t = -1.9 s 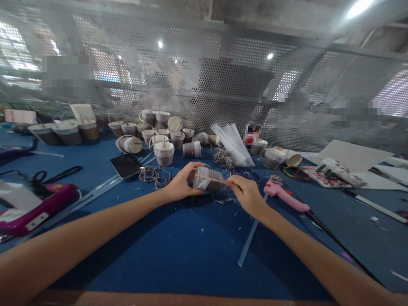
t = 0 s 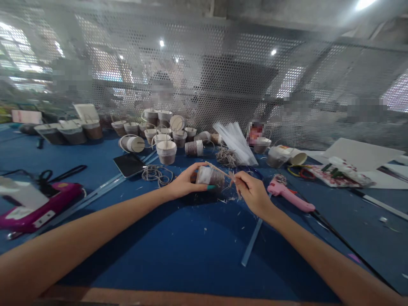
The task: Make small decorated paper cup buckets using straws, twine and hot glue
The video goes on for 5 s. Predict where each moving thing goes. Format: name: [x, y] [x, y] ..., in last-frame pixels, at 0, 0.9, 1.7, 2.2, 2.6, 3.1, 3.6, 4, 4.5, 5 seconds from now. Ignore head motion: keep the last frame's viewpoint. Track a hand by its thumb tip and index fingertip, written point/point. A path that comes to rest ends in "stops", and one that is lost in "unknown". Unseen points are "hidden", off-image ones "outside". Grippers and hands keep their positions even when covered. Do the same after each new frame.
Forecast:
thin wooden stick: [222, 172] [220, 179] [218, 182] [220, 183] stops
left hand: [209, 187]/[209, 167] [209, 185]/[208, 169] [208, 190]/[207, 169] [209, 191]/[208, 170] [209, 191]/[209, 170] [210, 193]/[209, 171] [209, 194]/[211, 171] [209, 194]/[210, 172] [209, 195]/[210, 172] [209, 198]/[212, 173]
right hand: [234, 178]/[235, 187] [229, 183]/[229, 188] [228, 185]/[232, 195] [231, 186]/[234, 196] [224, 190]/[233, 187] [227, 186]/[236, 194] [232, 184]/[236, 195] [228, 185]/[234, 192] [229, 184]/[240, 192] [233, 182]/[238, 195]

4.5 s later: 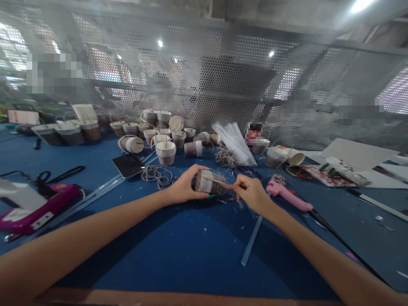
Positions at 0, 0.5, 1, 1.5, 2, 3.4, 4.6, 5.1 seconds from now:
thin wooden stick: [221, 182] [221, 183] [222, 182] [224, 174] [220, 185] [221, 184] [221, 183] [218, 187]
right hand: [228, 185]/[239, 192] [232, 182]/[238, 195] [228, 186]/[232, 186] [234, 175]/[238, 189] [227, 189]/[235, 192] [231, 182]/[238, 197] [228, 187]/[236, 195] [226, 188]/[234, 195]

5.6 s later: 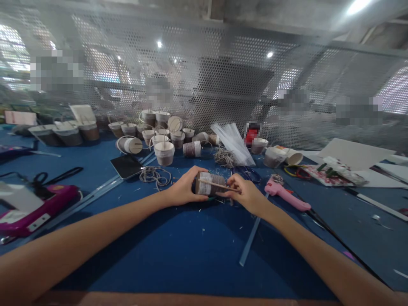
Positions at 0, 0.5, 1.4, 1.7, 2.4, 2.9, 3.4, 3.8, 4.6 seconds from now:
twine-wrapped paper cup: [210, 184] [211, 187] [211, 187] [211, 184] [210, 185] [211, 185] [213, 189] [212, 189] [206, 174]
thin wooden stick: [218, 185] [219, 184] [222, 180] [218, 184] [215, 186] [218, 184] [218, 184] [218, 183] [228, 169]
left hand: [207, 197]/[208, 173] [207, 199]/[209, 174] [208, 200]/[210, 175] [207, 196]/[208, 173] [207, 198]/[209, 174] [207, 197]/[210, 174] [209, 202]/[212, 176] [208, 201]/[212, 178] [202, 177]/[196, 161]
right hand: [222, 191]/[229, 188] [227, 185]/[233, 195] [231, 178]/[234, 193] [227, 186]/[231, 192] [223, 190]/[231, 196] [221, 196]/[230, 190] [228, 184]/[232, 194] [226, 188]/[232, 194] [237, 170]/[240, 175]

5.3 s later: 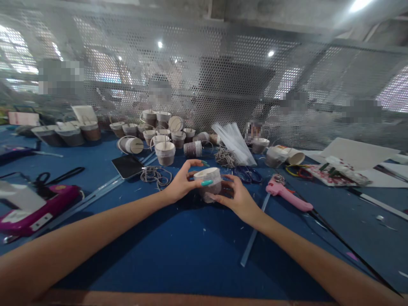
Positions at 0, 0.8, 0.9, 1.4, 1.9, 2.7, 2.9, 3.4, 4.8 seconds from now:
twine-wrapped paper cup: [208, 184] [222, 170] [223, 169] [224, 167] [225, 168] [211, 168] [205, 163] [199, 165] [199, 164]
thin wooden stick: [223, 182] [209, 175] [209, 175] [209, 174] [210, 175] [215, 177] [216, 178] [220, 178] [224, 181]
left hand: [206, 181]/[202, 165] [197, 168]/[188, 174] [196, 165]/[186, 174] [198, 168]/[195, 171] [195, 164]/[197, 164] [207, 182]/[206, 168] [203, 173]/[201, 163] [201, 181]/[186, 155] [200, 176]/[199, 184]
right hand: [214, 196]/[222, 176] [230, 174]/[226, 176] [231, 172]/[224, 175] [233, 171]/[225, 174] [234, 172]/[227, 173] [221, 186]/[227, 172] [226, 182]/[232, 171] [245, 171]/[244, 174] [237, 175]/[222, 188]

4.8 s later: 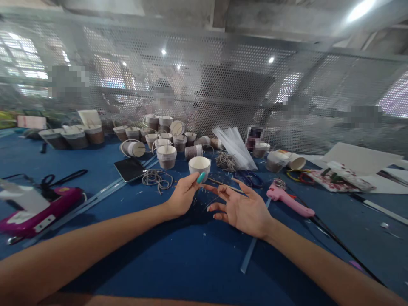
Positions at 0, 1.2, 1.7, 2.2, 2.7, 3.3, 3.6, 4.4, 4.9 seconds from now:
thin wooden stick: [224, 185] [223, 186] [220, 184] [229, 187] [222, 184] [221, 184] [223, 184] [217, 182] [217, 182]
left hand: [201, 180]/[200, 188] [210, 192]/[205, 200] [201, 178]/[199, 186] [204, 180]/[200, 189] [213, 198]/[215, 197] [215, 197]/[220, 186] [217, 203]/[218, 184] [213, 201]/[223, 190] [213, 203]/[225, 187]
right hand: [237, 179]/[223, 193] [231, 184]/[227, 192] [229, 183]/[227, 202] [232, 181]/[234, 193] [230, 183]/[225, 195] [230, 182]/[224, 195] [230, 185]/[225, 196] [227, 187]/[222, 198] [231, 184]/[221, 196]

